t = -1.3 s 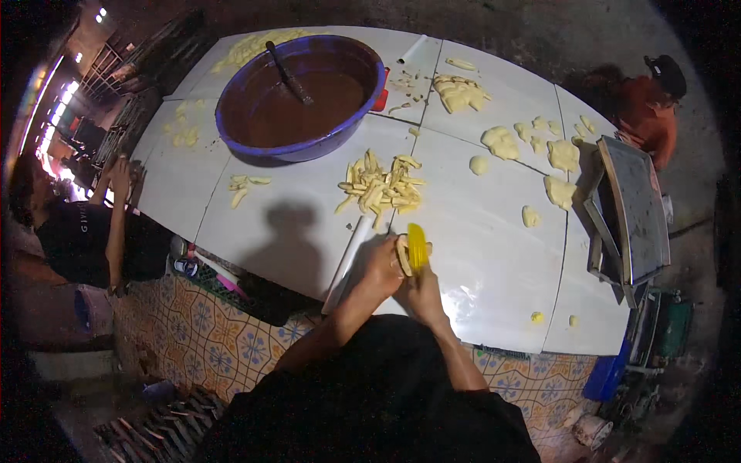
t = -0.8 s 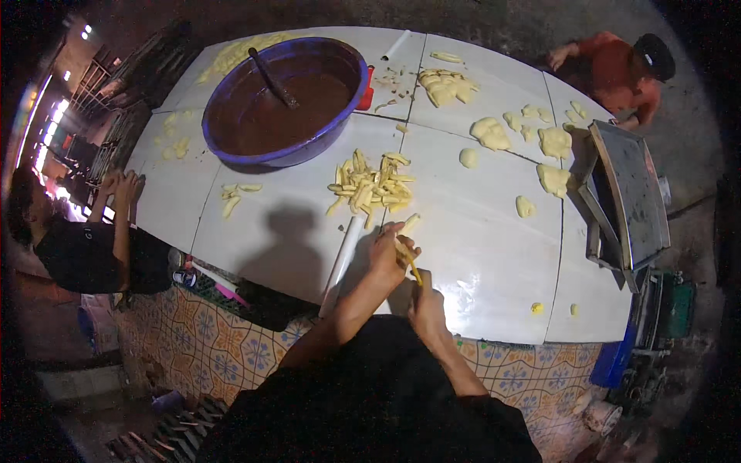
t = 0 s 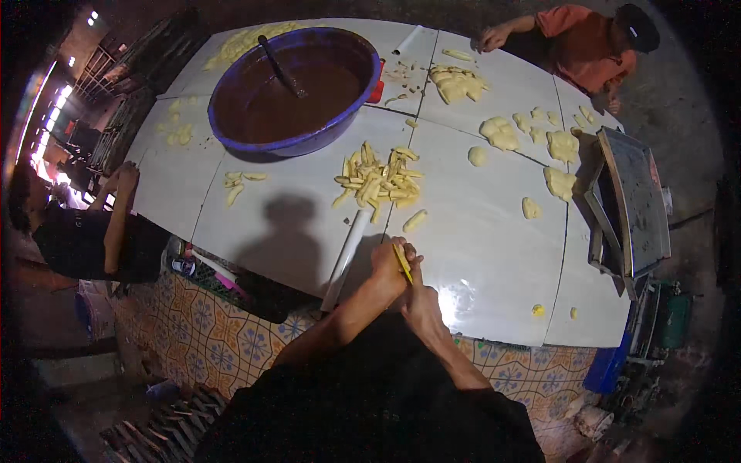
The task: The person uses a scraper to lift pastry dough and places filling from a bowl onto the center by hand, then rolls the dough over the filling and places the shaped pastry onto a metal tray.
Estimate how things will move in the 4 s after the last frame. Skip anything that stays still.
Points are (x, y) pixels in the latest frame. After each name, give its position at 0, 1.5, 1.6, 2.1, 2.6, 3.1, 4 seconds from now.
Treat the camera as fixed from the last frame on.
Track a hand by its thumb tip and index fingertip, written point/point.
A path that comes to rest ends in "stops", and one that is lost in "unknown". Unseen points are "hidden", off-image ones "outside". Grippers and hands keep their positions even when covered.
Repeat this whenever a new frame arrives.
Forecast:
yellow plastic spatula: (406, 270) (426, 153) (429, 157) (436, 252) (405, 266) (401, 262) (406, 248)
peeled banana piece: (415, 220) hidden hidden (406, 228) (398, 246) (397, 242) (400, 257)
left hand: (400, 234)/(403, 241) (415, 231)/(412, 225) (415, 232)/(412, 227) (408, 206)/(415, 208) (398, 217)/(400, 221) (395, 221)/(397, 228) (393, 230)/(405, 230)
right hand: (406, 297)/(414, 260) (424, 169)/(425, 151) (428, 173)/(429, 155) (435, 263)/(436, 253) (410, 288)/(411, 259) (399, 287)/(406, 270) (394, 271)/(411, 235)

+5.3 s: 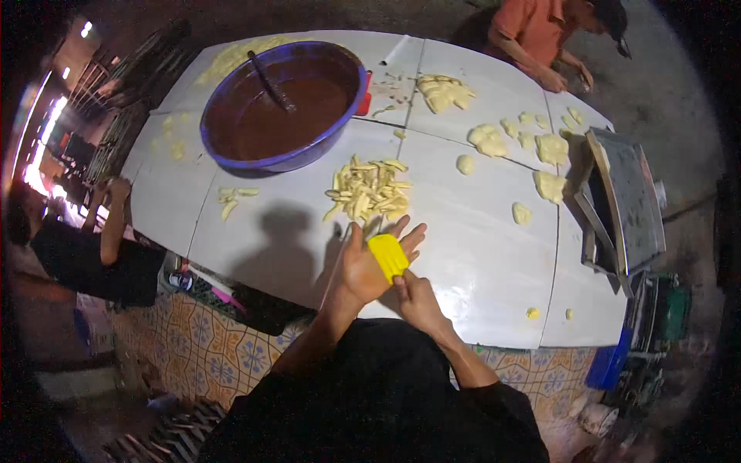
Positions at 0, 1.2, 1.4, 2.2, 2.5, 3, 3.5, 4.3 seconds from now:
yellow plastic spatula: (393, 264) (369, 340) (454, 325) (551, 321) (554, 307) stops
left hand: (352, 221)/(406, 216) (375, 243)/(413, 244) (340, 278)/(362, 263) (358, 337)/(360, 334) (379, 331)/(378, 327) (381, 334)/(378, 330) (317, 313)/(305, 307) (325, 305)/(308, 308)
right hand: (398, 274)/(399, 274) (380, 348)/(383, 349) (441, 335)/(434, 341) (544, 340)/(553, 329) (548, 321)/(554, 314) (507, 333)/(525, 314) (441, 282)/(450, 254) (472, 272)/(468, 263)

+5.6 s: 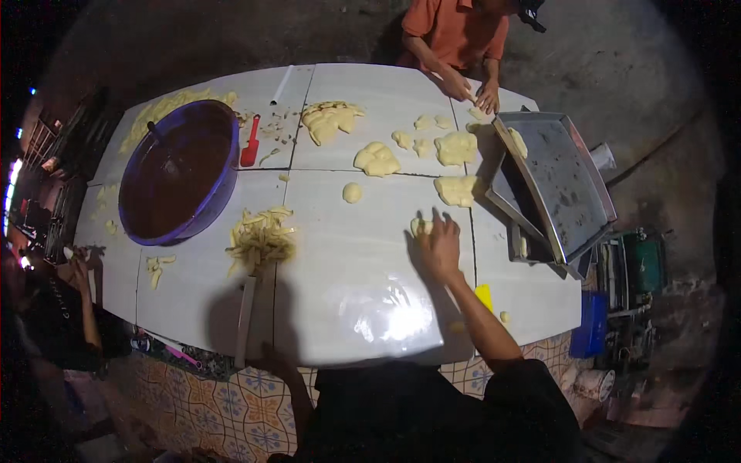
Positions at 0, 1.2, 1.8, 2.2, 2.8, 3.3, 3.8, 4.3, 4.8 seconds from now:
white rolling pin: (245, 315) (245, 315) (321, 316) (372, 319) (283, 297) (263, 278) (345, 319) (373, 317) (382, 267)
piece of pale dough: (421, 228) (367, 297) (374, 300) (374, 300) (367, 306) (375, 302) stops
left hand: (265, 340)/(253, 345) (392, 332)/(379, 292) (297, 344)/(291, 331) (338, 324)/(345, 312) (280, 322)/(270, 312) (269, 313)/(258, 303) (328, 323)/(326, 309) (355, 319)/(348, 302) (370, 229)/(356, 200)
right hand: (418, 236)/(424, 221) (389, 322)/(383, 298) (394, 320)/(392, 292) (404, 321)/(404, 307) (374, 301)/(371, 285) (289, 286)/(286, 285) (384, 296)/(382, 268) (405, 316)/(405, 302) (443, 250)/(447, 238)

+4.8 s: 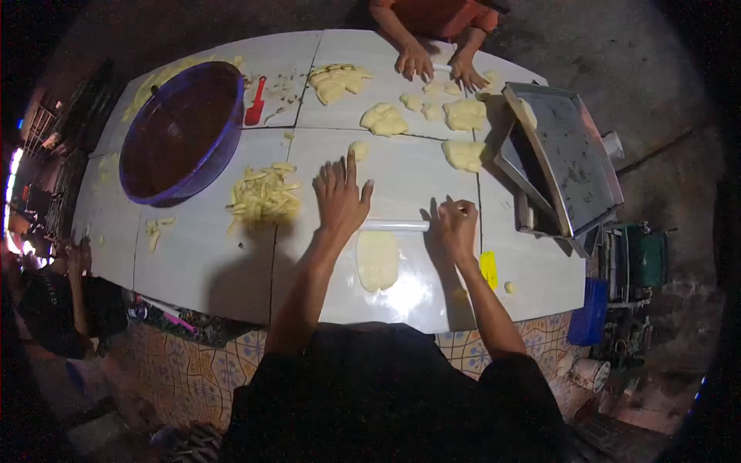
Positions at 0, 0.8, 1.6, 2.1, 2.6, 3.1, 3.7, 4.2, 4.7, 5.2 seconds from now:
yellow plastic spatula: (490, 273) (391, 181) (203, 154) (293, 186) (400, 269) (481, 225) (498, 231) stops
white rolling pin: (382, 225) (267, 286) (264, 290) (258, 285) (270, 267) (260, 281) (264, 283) (252, 283) stops
thin banana slice: hidden hidden hidden hidden hidden hidden hidden (366, 238) (374, 264) hidden
left hand: (370, 186)/(356, 156) (279, 298)/(266, 277) (275, 301)/(268, 290) (268, 297)/(263, 287) (262, 294)/(250, 276) (262, 295)/(252, 276) (272, 291)/(257, 274) (350, 249)/(353, 236) (365, 280)/(367, 266) (361, 263)/(365, 250)
right hand: (445, 211)/(450, 199) (394, 182)/(391, 172) (209, 153)/(212, 151) (304, 180)/(280, 187) (402, 286)/(397, 267) (445, 236)/(446, 219) (292, 211)/(289, 205) (385, 246)/(378, 241) (392, 279)/(384, 273) (388, 263)/(383, 253)

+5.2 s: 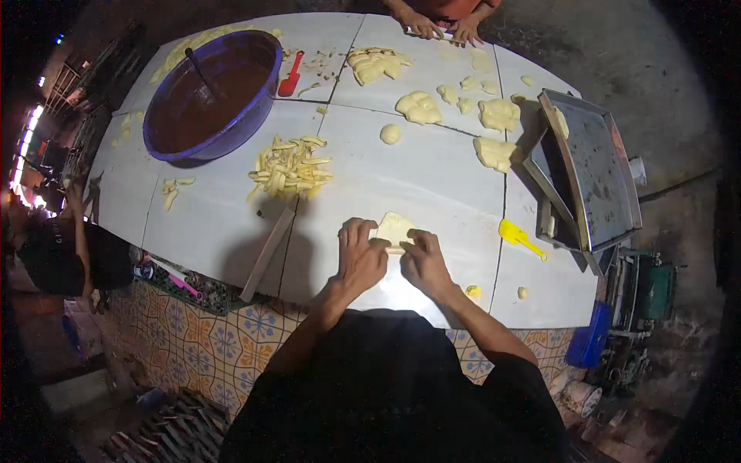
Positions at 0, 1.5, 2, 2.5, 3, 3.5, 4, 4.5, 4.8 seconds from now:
white rolling pin: (267, 252) (267, 252) (267, 252) (267, 252) (267, 252) (373, 228) (384, 228) (390, 192) (332, 205)
piece of pale dough: (394, 234) (378, 278) stops
piece of pale dough: (390, 134) (390, 134) (382, 239) stops
left hand: (381, 248)/(387, 235) (348, 274)/(356, 253) (376, 232)/(379, 227) (378, 239)/(370, 212) (346, 245)/(329, 217) (366, 238)/(372, 226) (372, 208)/(362, 181) (386, 187)/(397, 160) (330, 230)/(337, 198)
right hand: (409, 252)/(405, 241) (393, 208)/(389, 197) (388, 235)/(382, 217) (395, 251)/(395, 228) (404, 256)/(404, 233) (408, 244)/(408, 229) (409, 218)/(409, 203) (487, 211)/(494, 198) (515, 243)/(521, 237)

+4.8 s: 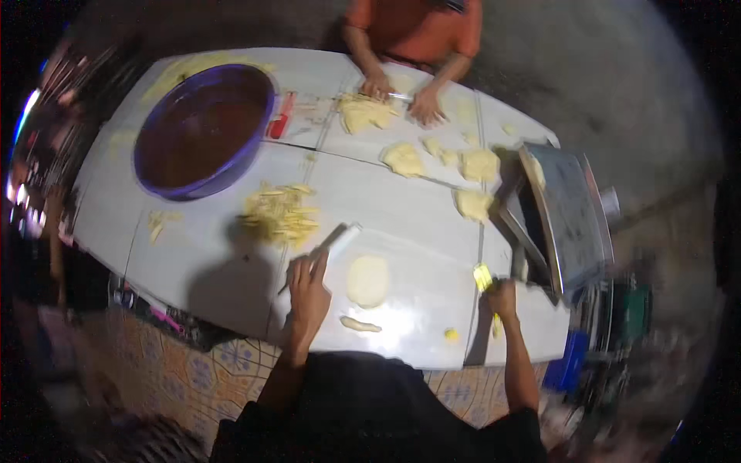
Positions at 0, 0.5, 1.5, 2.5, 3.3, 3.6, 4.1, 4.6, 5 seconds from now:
yellow plastic spatula: (487, 289) (248, 139) (374, 275) (477, 276) stops
white rolling pin: (321, 257) (275, 304) (254, 296) (256, 302) (249, 303) stops
piece of pale dough: (367, 280) (367, 280) (367, 280) (367, 280) (367, 280) (370, 280) (371, 276) (368, 273) (373, 250)
thin banana slice: hidden hidden hidden (320, 216) (369, 276) (368, 286) hidden hidden hidden
left hand: (317, 279)/(326, 250) (286, 314)/(279, 297) (259, 314)/(251, 292) (266, 311)/(254, 289) (355, 282)/(360, 270) (356, 290)/(360, 283) (356, 281)/(361, 271) (351, 285)/(362, 270) (366, 239)/(351, 214)
right hand: (490, 288)/(496, 282) (273, 135)/(268, 133) (399, 285)/(378, 269) (331, 221)/(328, 208) (382, 280)/(378, 271) (383, 293)/(377, 287) (387, 285)/(381, 276) (380, 287)/(381, 276) (378, 246)/(397, 227)

